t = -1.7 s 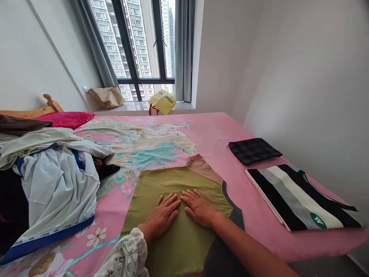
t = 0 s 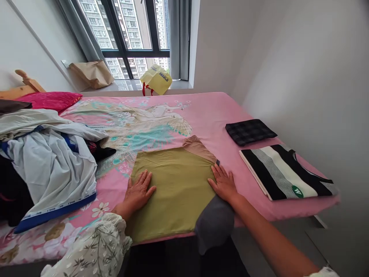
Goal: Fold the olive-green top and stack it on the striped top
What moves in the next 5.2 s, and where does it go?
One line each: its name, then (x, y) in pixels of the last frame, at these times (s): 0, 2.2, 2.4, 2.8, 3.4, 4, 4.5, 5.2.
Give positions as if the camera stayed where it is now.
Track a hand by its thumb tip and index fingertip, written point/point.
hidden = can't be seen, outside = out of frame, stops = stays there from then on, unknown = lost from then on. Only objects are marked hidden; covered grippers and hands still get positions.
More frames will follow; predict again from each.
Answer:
olive-green top: (179, 191) (175, 176) (174, 174) (174, 175) (174, 176) (175, 188) (174, 194) (172, 194)
left hand: (155, 187)/(153, 174) (127, 195)/(127, 196) (127, 197)/(127, 197) (126, 204)/(124, 206) (126, 205)/(122, 211) (125, 221)/(119, 230) (140, 239)/(152, 230) (135, 193)/(135, 183)
right hand: (209, 179)/(212, 168) (224, 180)/(224, 182) (220, 181)/(222, 184) (220, 192)/(225, 193) (222, 193)/(228, 196) (229, 202)/(236, 206) (214, 217)/(209, 213) (206, 181)/(204, 178)

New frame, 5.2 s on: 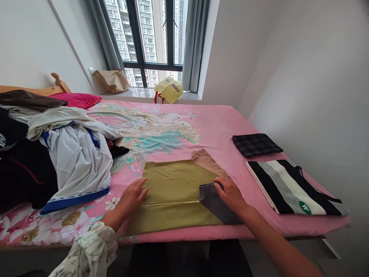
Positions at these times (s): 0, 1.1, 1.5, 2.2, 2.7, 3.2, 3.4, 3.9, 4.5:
olive-green top: (182, 194) (182, 194) (182, 202) (181, 204) (183, 203) (185, 203) (183, 203) (185, 200) (182, 203)
left hand: (147, 189)/(147, 180) (143, 173)/(147, 173) (140, 197)/(147, 198) (137, 202)/(145, 198) (188, 224)/(197, 214) (209, 205)/(205, 190) (211, 207)/(201, 190) (160, 191)/(158, 183) (226, 208)/(226, 194)
right hand: (215, 184)/(212, 182) (214, 161)/(209, 157) (227, 194)/(219, 192) (231, 203)/(222, 195) (208, 191)/(207, 191) (204, 193)/(204, 195) (215, 193)/(212, 184) (225, 172)/(224, 178) (223, 174)/(224, 176)

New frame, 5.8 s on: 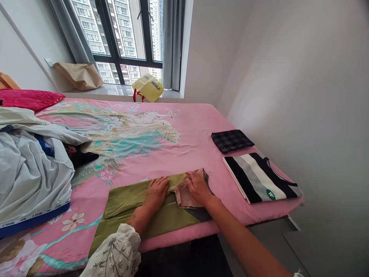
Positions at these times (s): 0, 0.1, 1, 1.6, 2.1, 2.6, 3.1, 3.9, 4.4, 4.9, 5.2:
olive-green top: (156, 208) (156, 208) (163, 209) (164, 208) (177, 203) (193, 198) (191, 194) (188, 198) stops
left hand: (165, 185)/(169, 180) (161, 191)/(162, 180) (107, 214)/(97, 230) (111, 208)/(109, 218) unknown
right hand: (190, 179)/(189, 172) (189, 185)/(189, 174) (169, 207)/(170, 192) (186, 208)/(185, 195) (207, 209)/(204, 197) (218, 270)/(215, 261) (224, 269)/(219, 264) (215, 221)/(206, 213) (186, 191)/(190, 178) (194, 184)/(197, 173) unknown

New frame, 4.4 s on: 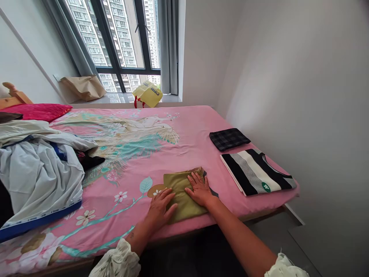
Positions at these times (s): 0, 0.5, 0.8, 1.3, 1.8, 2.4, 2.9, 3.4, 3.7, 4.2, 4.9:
olive-green top: (187, 195) (187, 195) (187, 195) (187, 195) (187, 195) (187, 195) (187, 195) (188, 195) (188, 190) (196, 195) (192, 204)
left hand: (177, 206)/(178, 193) (173, 187)/(167, 175) (171, 230)/(169, 205) (171, 221)/(165, 206) (172, 221)/(167, 203) (163, 215)/(162, 201) (169, 184)/(166, 176) (172, 194)/(170, 197) (182, 186)/(185, 185) (188, 227)/(203, 225) (176, 213)/(171, 195)
right hand: (186, 188)/(189, 176) (193, 181)/(196, 172) unknown

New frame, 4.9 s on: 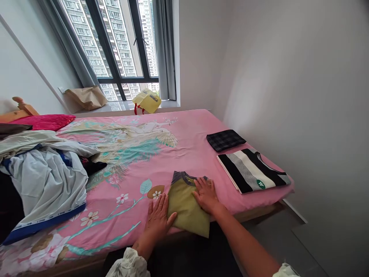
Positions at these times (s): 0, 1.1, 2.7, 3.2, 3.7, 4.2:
olive-green top: (189, 202) (187, 202) (178, 247) (169, 205) stops
right hand: (192, 192)/(193, 181) (207, 215)/(209, 223) (212, 250)/(201, 240) (197, 215)/(197, 209) (172, 204)/(168, 195) (173, 189)/(176, 178)

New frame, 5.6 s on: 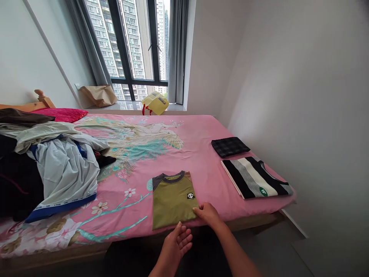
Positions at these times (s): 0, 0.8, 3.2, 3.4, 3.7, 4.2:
olive-green top: (174, 200) hidden (253, 174) stops

